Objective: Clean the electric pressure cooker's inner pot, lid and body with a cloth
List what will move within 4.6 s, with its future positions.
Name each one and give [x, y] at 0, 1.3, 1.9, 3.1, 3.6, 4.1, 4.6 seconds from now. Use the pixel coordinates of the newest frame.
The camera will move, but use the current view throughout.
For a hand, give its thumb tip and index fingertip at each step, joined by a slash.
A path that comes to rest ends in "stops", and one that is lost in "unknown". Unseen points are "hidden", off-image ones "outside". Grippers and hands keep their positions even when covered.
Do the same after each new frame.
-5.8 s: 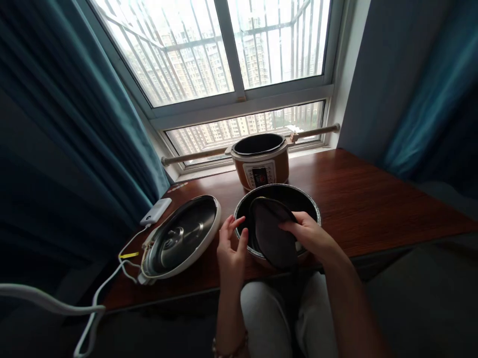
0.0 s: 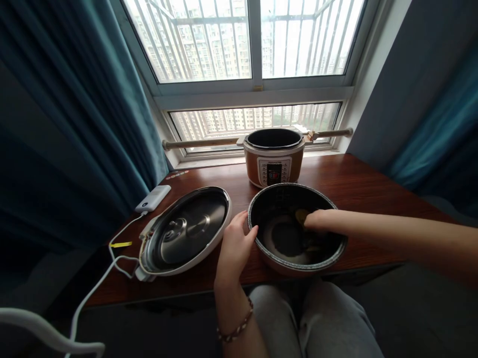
yellow and grey cloth: [305, 225] [259, 243] [277, 254] [267, 227] [267, 215] [189, 275] [280, 225]
gold inner pot with black lining: [296, 229] [302, 227] [303, 224] [316, 233] [323, 231] [315, 214] [310, 212]
left hand: [257, 224]/[255, 211] [241, 219]/[240, 205] [275, 244]/[258, 245] [254, 211]/[255, 215] [238, 217]/[236, 215] [162, 290]/[146, 279] [289, 230]/[286, 221]
right hand: [302, 229]/[310, 232] [268, 255]/[262, 257] [308, 250]/[304, 255] [294, 274]/[289, 263] [319, 241]/[311, 236] [350, 190]/[347, 190] [340, 203]/[337, 202]

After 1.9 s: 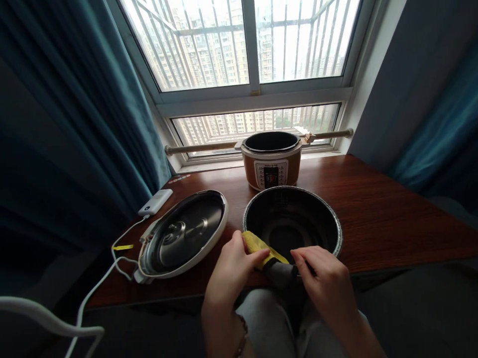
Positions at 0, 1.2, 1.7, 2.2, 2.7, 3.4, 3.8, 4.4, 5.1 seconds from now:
yellow and grey cloth: [267, 259] [260, 231] [257, 220] [165, 280] [264, 230] [280, 226] [303, 251] [339, 236] [338, 244]
gold inner pot with black lining: [293, 229] [304, 238] [311, 235] [307, 218] [301, 216] [308, 215] [304, 207] [299, 219] [302, 216]
left hand: [265, 248]/[249, 249] [247, 215]/[248, 219] [227, 222]/[227, 220] [136, 294]/[124, 284] [272, 236]/[269, 226] [291, 229]/[283, 219] [272, 232]/[277, 223] [289, 236]/[267, 202] [289, 239]/[270, 204]
right hand: [297, 255]/[293, 260] [282, 280]/[278, 268] [307, 246]/[300, 241] [339, 194]/[339, 194] [329, 207]/[327, 206] [335, 227]/[336, 205] [332, 233]/[321, 223] [319, 245]/[307, 224] [321, 257]/[322, 232]

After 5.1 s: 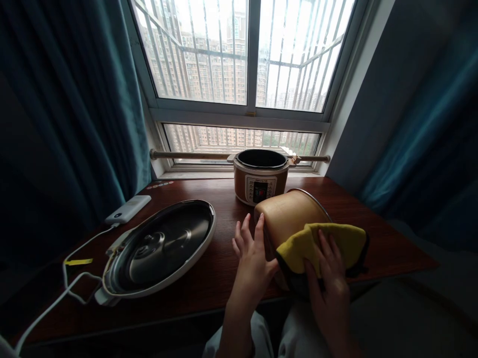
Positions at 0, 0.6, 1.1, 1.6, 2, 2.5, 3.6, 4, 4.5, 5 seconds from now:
yellow and grey cloth: [321, 254] [330, 261] [342, 243] [309, 245] [297, 245] [278, 210] [325, 221] [318, 215] [313, 213] [311, 212]
gold inner pot with black lining: [291, 229] [296, 232] [296, 232] [271, 229] [261, 227] [264, 227] [289, 225] [287, 225] stops
left hand: [278, 251]/[262, 217] [294, 254]/[266, 220] [293, 249]/[282, 221] [243, 233]/[236, 227] [236, 229]/[224, 227] [253, 230]/[237, 223] [253, 226]/[253, 229] [250, 225]/[252, 233] [248, 227]/[249, 235] unknown
right hand: [307, 267]/[308, 243] [335, 277]/[337, 254] [349, 242]/[343, 235] [315, 241]/[313, 228] [305, 245]/[305, 229] [285, 214]/[275, 201] [332, 217]/[328, 211] [328, 213]/[326, 209] [323, 212]/[321, 208] [321, 212]/[317, 207]

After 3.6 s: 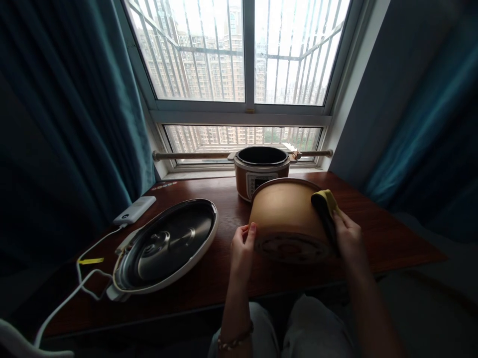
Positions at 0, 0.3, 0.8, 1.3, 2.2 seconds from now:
yellow and grey cloth: [326, 216] [320, 210] [314, 208] [312, 208] [306, 235]
gold inner pot with black lining: [290, 221] [288, 221] [286, 222] [285, 220] [270, 219]
right hand: [333, 212]/[330, 206] [330, 208]/[327, 203] [324, 207]/[322, 203] [322, 207]/[318, 202] [312, 232]/[309, 223]

